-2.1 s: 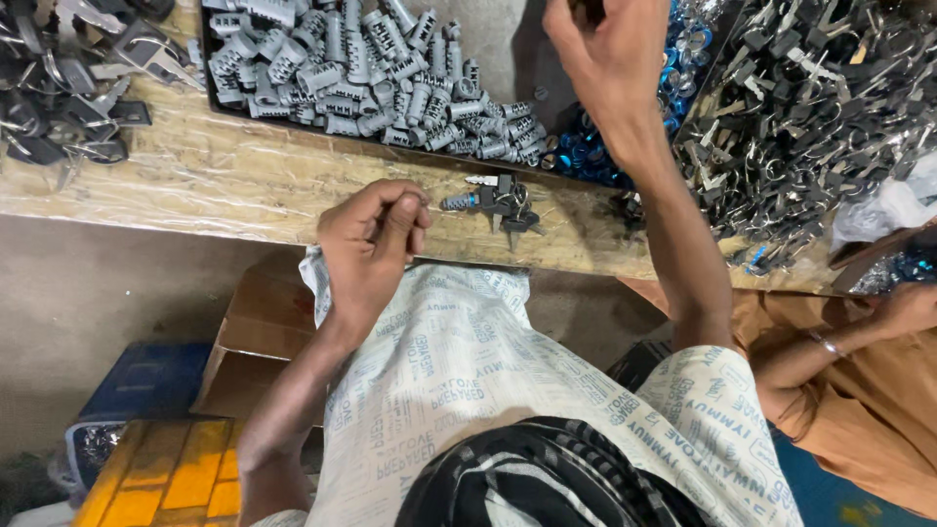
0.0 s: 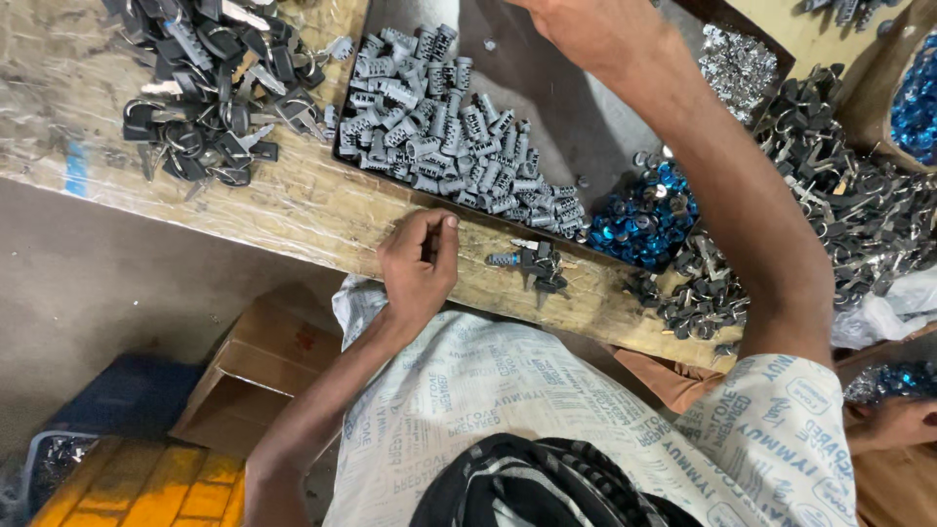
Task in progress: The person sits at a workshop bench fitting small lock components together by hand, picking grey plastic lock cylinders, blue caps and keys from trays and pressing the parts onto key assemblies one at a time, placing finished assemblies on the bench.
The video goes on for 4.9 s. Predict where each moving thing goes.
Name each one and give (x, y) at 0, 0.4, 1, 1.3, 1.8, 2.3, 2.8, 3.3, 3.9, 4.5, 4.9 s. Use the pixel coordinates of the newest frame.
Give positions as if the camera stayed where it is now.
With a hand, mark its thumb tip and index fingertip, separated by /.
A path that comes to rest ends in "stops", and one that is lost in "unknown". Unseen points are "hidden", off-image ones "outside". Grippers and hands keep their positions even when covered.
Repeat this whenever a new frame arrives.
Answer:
grey plastic lock cylinder: hidden hidden hidden hidden hidden hidden hidden hidden (570, 156) (524, 297) (516, 298)
left hand: (450, 219)/(446, 220) (436, 217)/(443, 224) (480, 277)/(489, 278) (476, 276)/(486, 273) (482, 280)/(490, 274) (482, 281)/(490, 276) (489, 285)/(497, 281) (490, 293)/(495, 293) (477, 260)/(483, 275) (508, 290)/(507, 298) (504, 290)/(502, 295)

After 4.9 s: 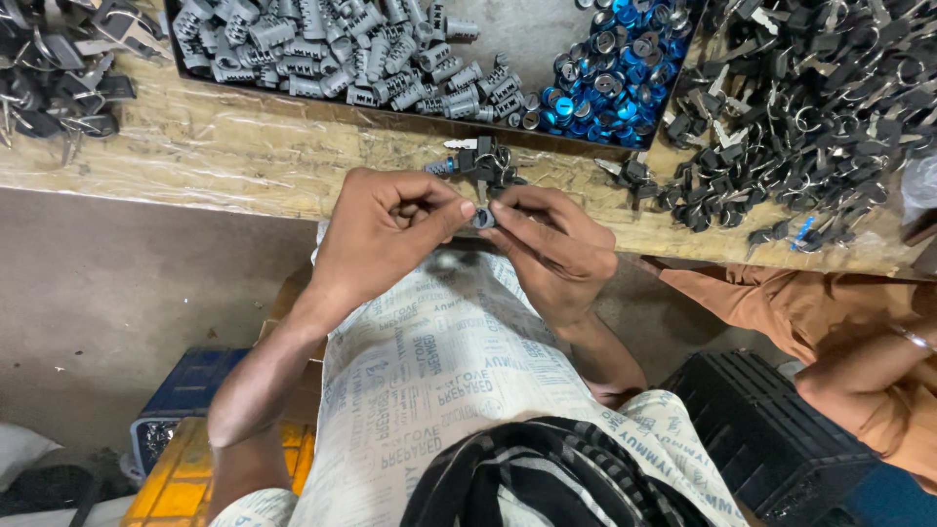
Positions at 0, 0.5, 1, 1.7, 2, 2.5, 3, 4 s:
bunch of black-headed keys with lock cylinders: (485, 164) (485, 164) (485, 164) (485, 164) (485, 164) (485, 164) (485, 164) (488, 218)
grey plastic lock cylinder: (482, 217) (483, 203) (409, 187) (380, 151) (435, 184) (471, 264) (427, 212) (440, 214)
blue lock cap: hidden hidden hidden (568, 3) (513, 126) (475, 265) (433, 208) (445, 212)
left hand: (466, 209)/(468, 216) (477, 196)/(469, 197) (402, 174)/(406, 169) (380, 151)/(374, 144) (431, 188)/(432, 177) (469, 264)/(470, 246) (438, 214)/(440, 202) (449, 216)/(452, 200)
right hand: (483, 229)/(496, 204) (484, 220)/(495, 197) (520, 147)/(524, 132) (580, 13)/outside (519, 134)/(523, 132) (460, 296)/(479, 253) (506, 194)/(505, 181) (484, 224)/(500, 210)

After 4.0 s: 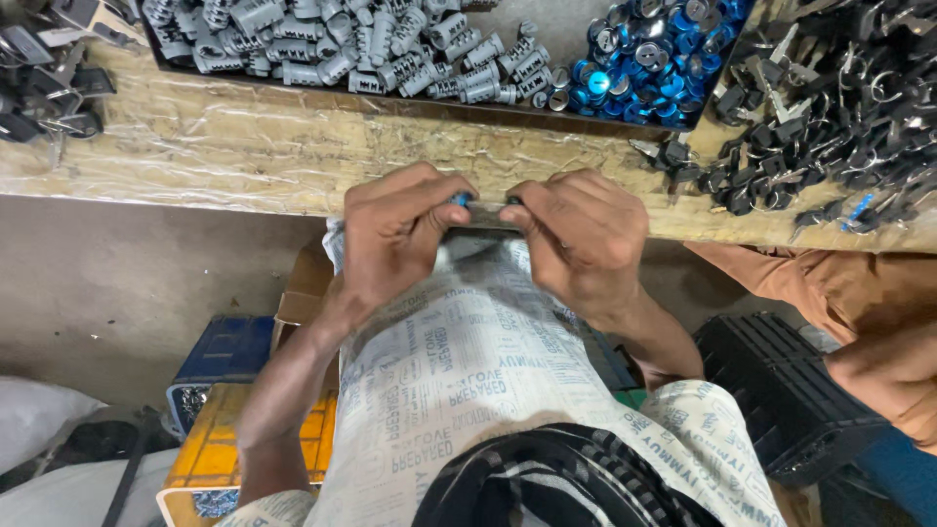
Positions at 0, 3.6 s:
bunch of black-headed keys with lock cylinders: (508, 208) (493, 159)
grey plastic lock cylinder: (455, 202) (527, 192)
blue lock cap: (461, 199) (516, 191)
left hand: (465, 202)/(468, 185) (437, 145)/(442, 150)
right hand: (504, 212)/(521, 198) outside

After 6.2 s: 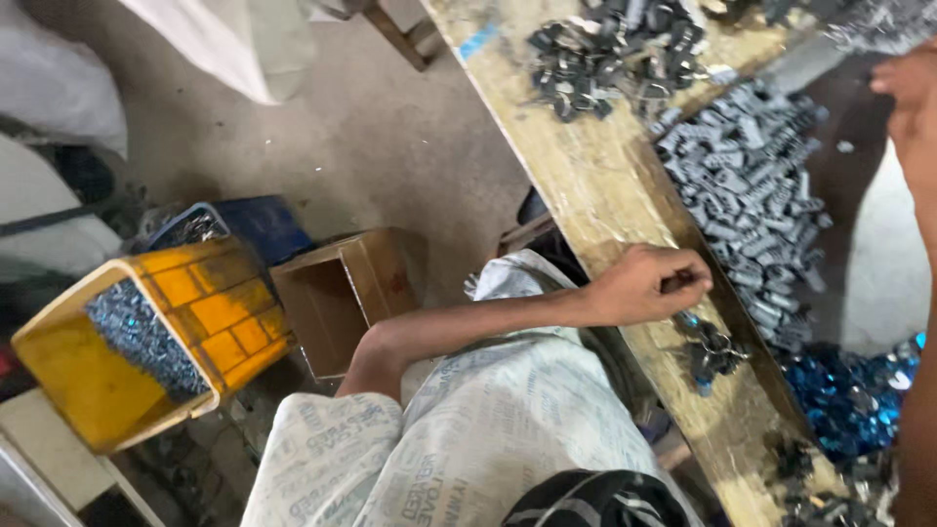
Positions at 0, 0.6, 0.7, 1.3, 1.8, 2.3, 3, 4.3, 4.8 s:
left hand: (732, 282)/(728, 270) (744, 272)/(741, 261) (747, 272)/(741, 263) (701, 276)/(697, 280) (641, 311)/(650, 324) (630, 327)/(636, 338) (629, 341)/(637, 345) (664, 371)/(649, 381) (655, 369)/(635, 366)
right hand: (873, 2)/(845, 13) (862, 85)/(870, 87) (868, 85)/(867, 87) (870, 202)/(867, 203) (650, 334)/(664, 342) (642, 351)/(657, 359) (642, 368)/(662, 358) (661, 389)/(699, 386) (640, 381)/(679, 384)

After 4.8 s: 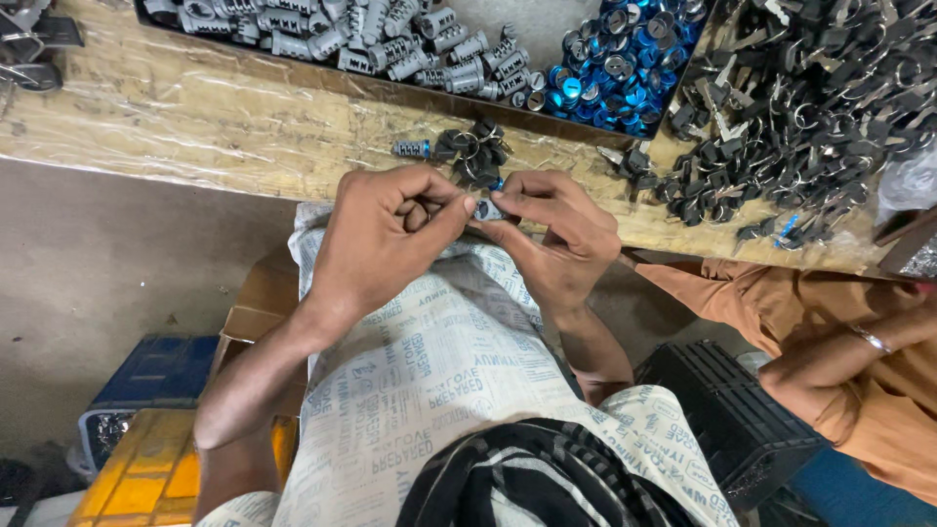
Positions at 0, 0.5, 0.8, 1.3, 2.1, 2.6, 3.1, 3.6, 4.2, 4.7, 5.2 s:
bunch of black-headed keys with lock cylinders: (471, 152) (471, 152) (471, 152) (471, 152) (471, 152) (471, 152) (465, 172) (500, 183) (533, 198) (507, 187) (476, 202)
grey plastic lock cylinder: (486, 211) (473, 208) (461, 212) (399, 147) (459, 257) (421, 218) (381, 176) (408, 175) (445, 193) (435, 210) hidden
blue lock cap: hidden hidden hidden hidden (465, 256) (426, 215) (385, 171) (413, 172) (451, 191) (442, 209) (458, 210)
left hand: (469, 205)/(456, 217) (458, 203)/(447, 217) (464, 216)/(445, 194) (397, 146)/(387, 134) (465, 259)/(456, 242) (438, 222)/(446, 212) (395, 174)/(388, 157) (424, 176)/(417, 161) (458, 198)/(461, 182) (438, 218)/(450, 192) (453, 217)/(467, 197)
right hand: (477, 221)/(501, 194) (469, 216)/(490, 197) (456, 215)/(476, 196) unknown

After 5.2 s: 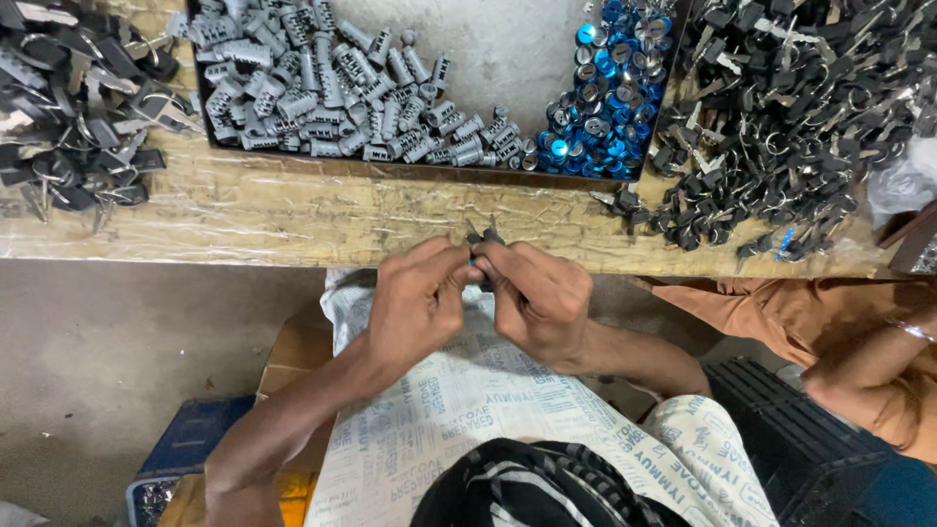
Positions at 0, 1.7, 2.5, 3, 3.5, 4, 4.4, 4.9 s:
bunch of black-headed keys with lock cylinders: (488, 252) (481, 197) stops
tiny metal lock part: hidden hidden hidden hidden hidden (488, 237) (486, 228) (474, 221)
left hand: (468, 266)/(478, 247) (464, 238)/(467, 229) (412, 203)/(412, 202) (414, 206)/(412, 207) (419, 208)/(429, 215) (472, 234)/(477, 238) (472, 240)/(469, 235) (459, 226)/(452, 227)
right hand: (491, 256)/(484, 242) (502, 191)/(505, 186) unknown

